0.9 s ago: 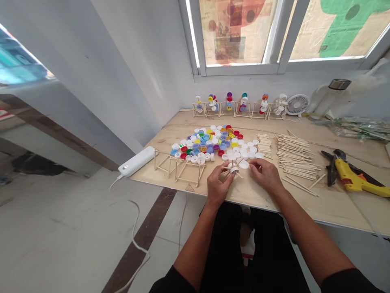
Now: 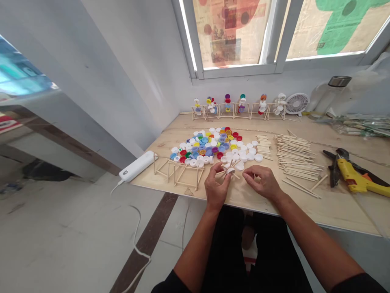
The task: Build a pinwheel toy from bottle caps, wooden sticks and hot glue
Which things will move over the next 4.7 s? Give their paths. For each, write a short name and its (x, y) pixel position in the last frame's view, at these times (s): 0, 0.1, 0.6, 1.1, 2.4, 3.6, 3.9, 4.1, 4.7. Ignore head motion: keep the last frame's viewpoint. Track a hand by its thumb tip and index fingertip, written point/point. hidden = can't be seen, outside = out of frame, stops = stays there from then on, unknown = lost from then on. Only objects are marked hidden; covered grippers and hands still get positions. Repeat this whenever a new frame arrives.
stick-spoked pinwheel with white cap hub: (230, 169) (231, 169) (239, 171) (241, 172) (239, 174) (226, 167) stops
left hand: (231, 175)/(223, 164) (231, 173)/(223, 162) (238, 177)/(232, 166) (239, 178)/(233, 164) (240, 180)/(235, 170) (226, 173)/(220, 167) stops
right hand: (244, 175)/(243, 179) (242, 178)/(241, 181) (249, 172)/(245, 159) (244, 177)/(241, 169) (242, 178)/(239, 167) (254, 164)/(250, 162) (251, 169)/(247, 164) (248, 169)/(245, 164) (241, 169)/(239, 166)

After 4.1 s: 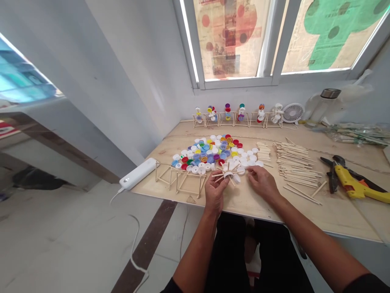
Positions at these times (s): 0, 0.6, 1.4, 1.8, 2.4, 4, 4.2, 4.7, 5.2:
yellow hot glue gun: (349, 181) (349, 181) (349, 181) (349, 181) (349, 181) (323, 166) (280, 176) (267, 185) (265, 187)
right hand: (250, 176)/(246, 171) (243, 175)/(241, 172) (246, 183)/(244, 178) (248, 183)/(244, 176) (309, 186)/(303, 177) (307, 176)/(307, 169) (271, 183)/(268, 180) (260, 189)/(259, 187) (258, 193)/(264, 198)

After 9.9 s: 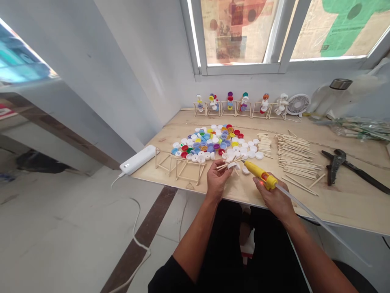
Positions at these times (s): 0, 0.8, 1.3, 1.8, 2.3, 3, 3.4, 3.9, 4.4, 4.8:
yellow hot glue gun: (262, 175) (265, 176) (300, 183) (346, 176) (342, 176) stops
white bottle cap: (246, 171) (246, 171) (246, 171) (246, 171) (246, 171) (247, 168) (251, 164) (247, 160) (245, 162) (246, 164)
right hand: (255, 179)/(262, 185) (257, 180)/(260, 184) (294, 187)/(292, 179) (350, 182)/(349, 180) (344, 170)/(338, 170) (247, 173)/(249, 167) (249, 168)/(250, 164) (247, 166)/(245, 156) (246, 167)/(243, 159) (247, 168)/(243, 161)

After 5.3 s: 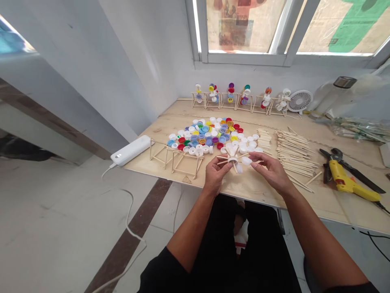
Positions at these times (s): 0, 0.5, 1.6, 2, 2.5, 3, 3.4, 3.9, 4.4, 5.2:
white bottle cap: hidden hidden hidden hidden hidden hidden hidden (251, 149) (257, 153) (251, 162)
left hand: (233, 164)/(228, 159) (234, 165)/(229, 159) (233, 165)/(229, 160) (233, 165)/(229, 160) (236, 168)/(232, 160) (239, 172)/(235, 162) (237, 170)/(233, 162) (231, 166)/(226, 160) stops
right hand: (251, 164)/(249, 156) (251, 167)/(251, 158) (247, 167)/(245, 168) (248, 171)/(249, 165) (250, 168)/(249, 155) (243, 166)/(243, 154) (240, 168)/(243, 155) (257, 162)/(258, 151) (255, 156)/(254, 151) (252, 166)/(249, 160)

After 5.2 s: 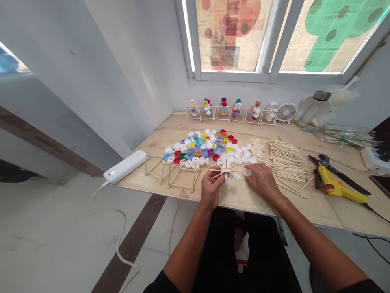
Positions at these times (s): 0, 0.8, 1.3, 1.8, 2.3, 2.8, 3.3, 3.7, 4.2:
yellow hot glue gun: (330, 181) (331, 182) (333, 183) (303, 191) (261, 192) stops
right hand: (248, 175)/(245, 170) (344, 193)/(338, 182) (332, 189)/(336, 183) (284, 198)/(282, 190) (255, 197)/(257, 197) (254, 196)/(259, 200) (254, 194)/(260, 200) stops

